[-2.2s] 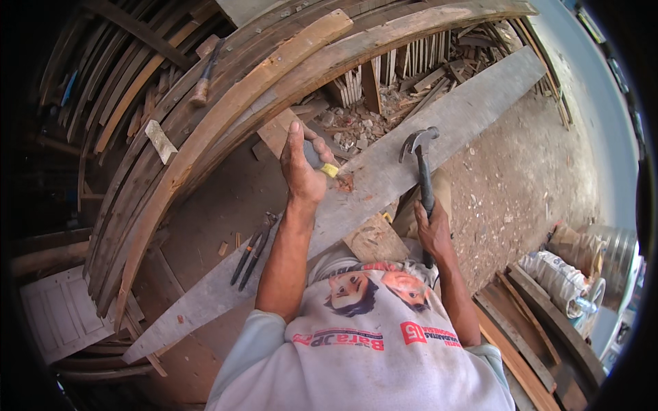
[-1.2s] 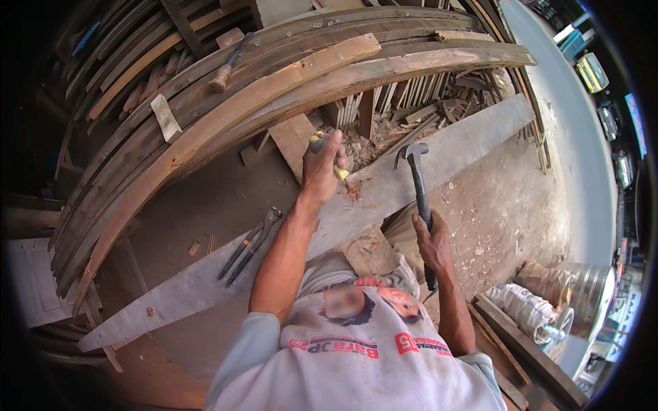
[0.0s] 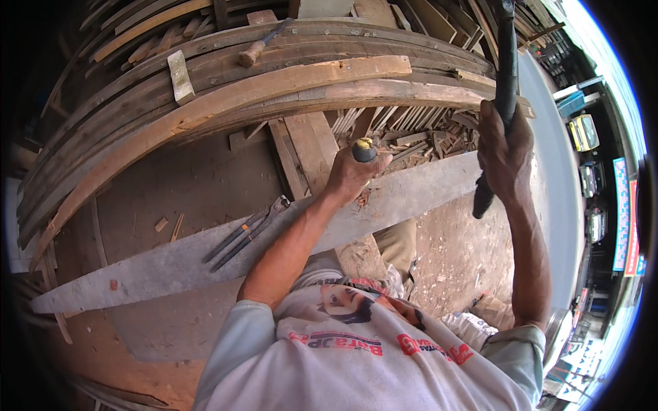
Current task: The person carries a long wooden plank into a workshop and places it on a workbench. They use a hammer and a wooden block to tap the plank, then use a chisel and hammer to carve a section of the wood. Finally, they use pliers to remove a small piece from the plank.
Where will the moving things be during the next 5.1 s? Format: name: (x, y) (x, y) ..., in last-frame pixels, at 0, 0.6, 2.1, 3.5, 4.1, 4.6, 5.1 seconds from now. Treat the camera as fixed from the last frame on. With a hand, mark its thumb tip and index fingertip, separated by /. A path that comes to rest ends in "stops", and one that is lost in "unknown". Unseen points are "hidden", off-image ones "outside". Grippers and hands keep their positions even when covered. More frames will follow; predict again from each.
claw hammer with black handle: (506, 87) (420, 178) (429, 180) (434, 174) (433, 174) (434, 175) (435, 165)
chisel with yellow and black handle: (364, 156) (369, 171) (363, 176) (342, 153) (298, 134) (206, 46) (222, 55)
left hand: (389, 158)/(377, 162) (391, 170)/(381, 170) (387, 186)/(374, 180) (326, 121)/(323, 126) (314, 141)/(295, 117) (207, 55)/(191, 50) (221, 66)/(212, 61)
right hand: (476, 113)/(477, 124) (439, 203)/(452, 199) (436, 208)/(449, 207) (406, 182)/(410, 183) (412, 180)/(414, 182) (413, 185)/(415, 189) (410, 186)/(412, 188)

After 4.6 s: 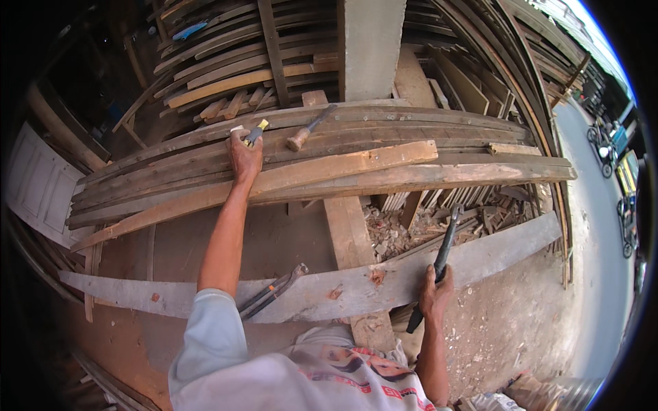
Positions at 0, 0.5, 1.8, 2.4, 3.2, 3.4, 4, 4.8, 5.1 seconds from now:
claw hammer with black handle: (442, 259) (440, 255) (444, 169) stops
chisel with yellow and black handle: (256, 132) (273, 137) stops
black metal pincers: (272, 292) (272, 292) (270, 291) (337, 319) (429, 281) (417, 268) (403, 255) (388, 259) (380, 277)
left hand: (258, 138)/(245, 132) (273, 145)/(266, 139) (254, 313)/(248, 297) (323, 329)/(328, 309) (372, 319)/(379, 298) (376, 276)/(375, 252) (385, 259)/(384, 243) (374, 264)/(377, 241) (395, 294)/(389, 257)
right hand: (431, 267)/(435, 270) (427, 268)/(432, 269) (441, 269)/(457, 256) (348, 325)/(349, 299) (428, 280)/(422, 271) (421, 273)/(414, 258) (404, 259)/(397, 248) (372, 273)/(368, 258) (362, 293)/(354, 274)

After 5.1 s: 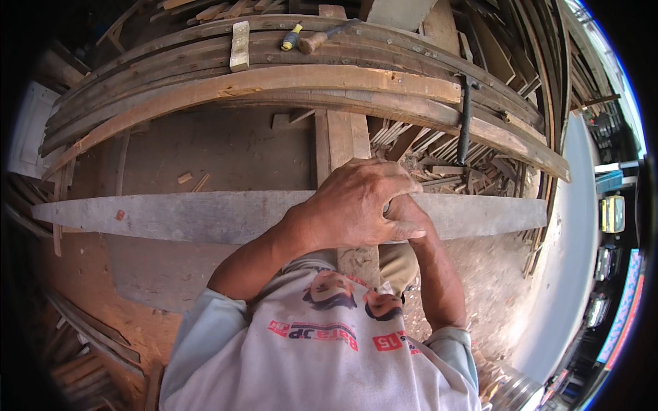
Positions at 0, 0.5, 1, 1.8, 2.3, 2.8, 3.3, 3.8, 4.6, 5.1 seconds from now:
black metal pincers: (390, 208) (336, 220) (384, 235) (412, 248) (399, 261) (420, 235) (419, 249) (424, 246) (424, 250) (332, 255)
left hand: (414, 231)/(415, 186) (315, 234)/(320, 225) (319, 224)/(323, 210) (355, 248)/(354, 247) (326, 270)/(327, 275) (285, 276)/(280, 280) (260, 281)/(259, 266) (259, 293)/(252, 285) (274, 329)/(268, 326) (262, 325)/(257, 322)
right hand: (365, 221)/(360, 198) (297, 241)/(295, 235) (376, 226)/(384, 223) (481, 241)/(468, 238) (491, 253)/(453, 233) (452, 246)/(430, 221) (434, 252)/(419, 234) (430, 242)/(418, 226) (429, 248)/(422, 232) (328, 257)/(325, 234)

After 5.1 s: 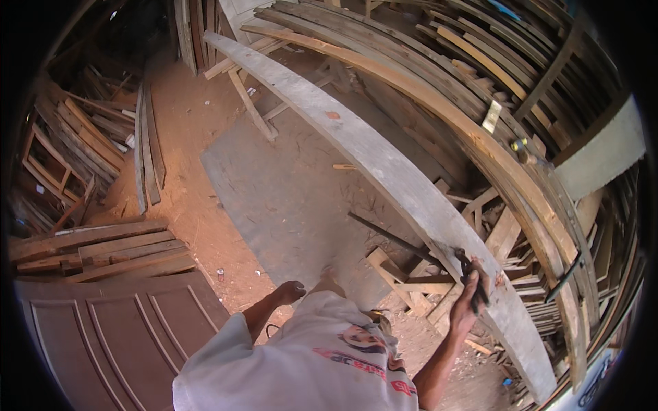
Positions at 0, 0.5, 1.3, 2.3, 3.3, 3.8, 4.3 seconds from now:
black metal pincers: (472, 277) (404, 196) (395, 156) (316, 94) (277, 63) (281, 59) (269, 61)
left hand: (305, 294)/(301, 289) (276, 270)/(274, 267) (277, 258)/(276, 259) (244, 219)/(245, 220) (221, 198)/(223, 201) (225, 125)/(230, 131) (232, 71)/(247, 79)
right hand: (476, 274)/(475, 263) (403, 187)/(405, 184) (393, 145)/(392, 151) (315, 84)/(320, 94) (274, 57)/(279, 66) (275, 57)/(282, 62) (266, 57)/(272, 62)

